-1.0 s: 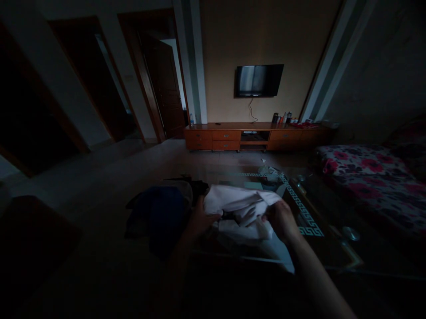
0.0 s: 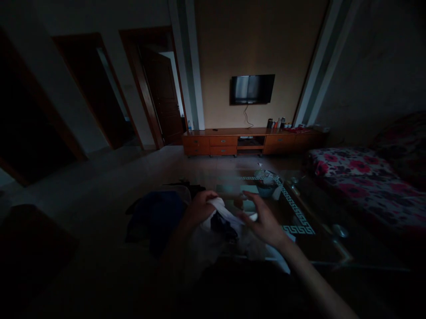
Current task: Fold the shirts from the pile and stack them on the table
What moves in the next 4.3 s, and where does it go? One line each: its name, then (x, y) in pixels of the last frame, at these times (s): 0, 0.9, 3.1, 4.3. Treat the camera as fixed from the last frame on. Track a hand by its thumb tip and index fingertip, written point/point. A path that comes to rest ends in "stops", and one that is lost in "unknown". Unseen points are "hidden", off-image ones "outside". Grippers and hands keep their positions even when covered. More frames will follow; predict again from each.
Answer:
white T-shirt with dark print: (225, 230) (243, 229) (248, 239) (246, 215)
left hand: (218, 203)/(221, 201) (174, 185)/(175, 182) (141, 168)/(146, 179) (215, 179)/(214, 171)
right hand: (244, 213)/(245, 194) (302, 163)/(291, 157) (373, 154)/(352, 146) (268, 174)/(270, 171)

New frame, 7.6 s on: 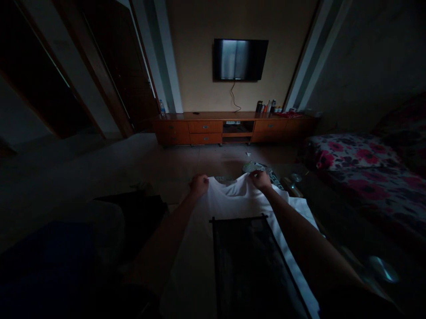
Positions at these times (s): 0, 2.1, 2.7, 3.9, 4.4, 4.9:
white T-shirt with dark print: (243, 257) (264, 282) (264, 281) (252, 290) (250, 285) (248, 280)
left hand: (208, 181)/(209, 181) (179, 213)/(181, 208) (217, 258)/(215, 232) (196, 267)/(196, 240) (196, 266)/(197, 240) (200, 225)/(201, 215)
right hand: (251, 176)/(251, 176) (301, 216)/(309, 208) (298, 218)/(306, 208) (289, 228)/(284, 219) (276, 240)/(269, 234) (272, 222)/(267, 208)

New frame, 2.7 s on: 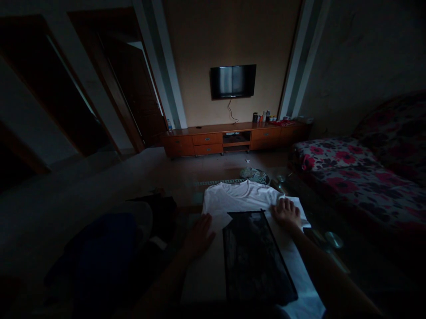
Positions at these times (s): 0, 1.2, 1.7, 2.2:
white T-shirt with dark print: (248, 250) (237, 252) (236, 250) (236, 249)
left hand: (214, 233)/(213, 218) (200, 239)/(200, 223) (200, 239)/(201, 223) (202, 213)/(203, 207)
right hand: (275, 207)/(283, 200) (263, 212)/(262, 207) (254, 220)/(252, 218) (254, 210)/(252, 201)

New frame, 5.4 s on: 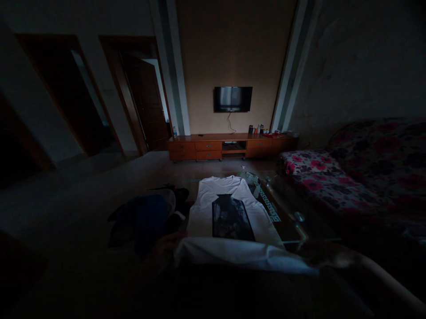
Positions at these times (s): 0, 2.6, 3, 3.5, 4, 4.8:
white T-shirt with dark print: (232, 226) (229, 216) (227, 215) (230, 217) (227, 218) (228, 221)
left hand: (181, 244)/(186, 236) (198, 196)/(193, 194) (200, 245)/(206, 227) (205, 195)/(205, 195) (203, 184)/(203, 181) (197, 225)/(201, 219)

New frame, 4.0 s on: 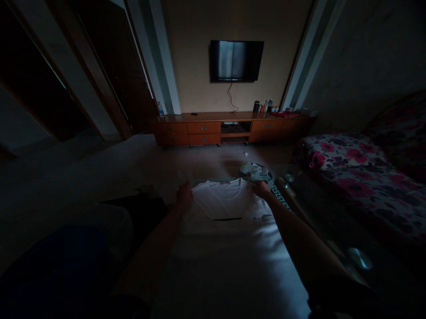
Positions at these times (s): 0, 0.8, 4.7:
white T-shirt with dark print: (230, 248) (235, 288) (225, 282)
left hand: (191, 190)/(191, 183) (172, 294)/(181, 278) (163, 263)/(163, 247)
right hand: (250, 183)/(253, 183) (300, 286)/(281, 261) (251, 255)/(256, 246)

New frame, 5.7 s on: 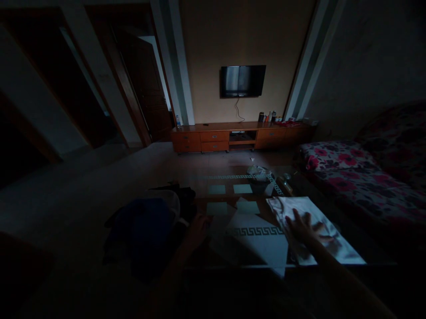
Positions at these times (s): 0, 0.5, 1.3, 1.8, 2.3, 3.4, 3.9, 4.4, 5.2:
white T-shirt with dark print: (296, 228) (323, 225) hidden hidden hidden hidden hidden hidden hidden
blue shirt with lettering: (141, 233) (138, 232) (206, 211) (249, 237) (240, 240) (237, 221) (255, 231) (246, 236) (203, 243)
left hand: (204, 223)/(210, 223) (176, 210)/(165, 203) unknown

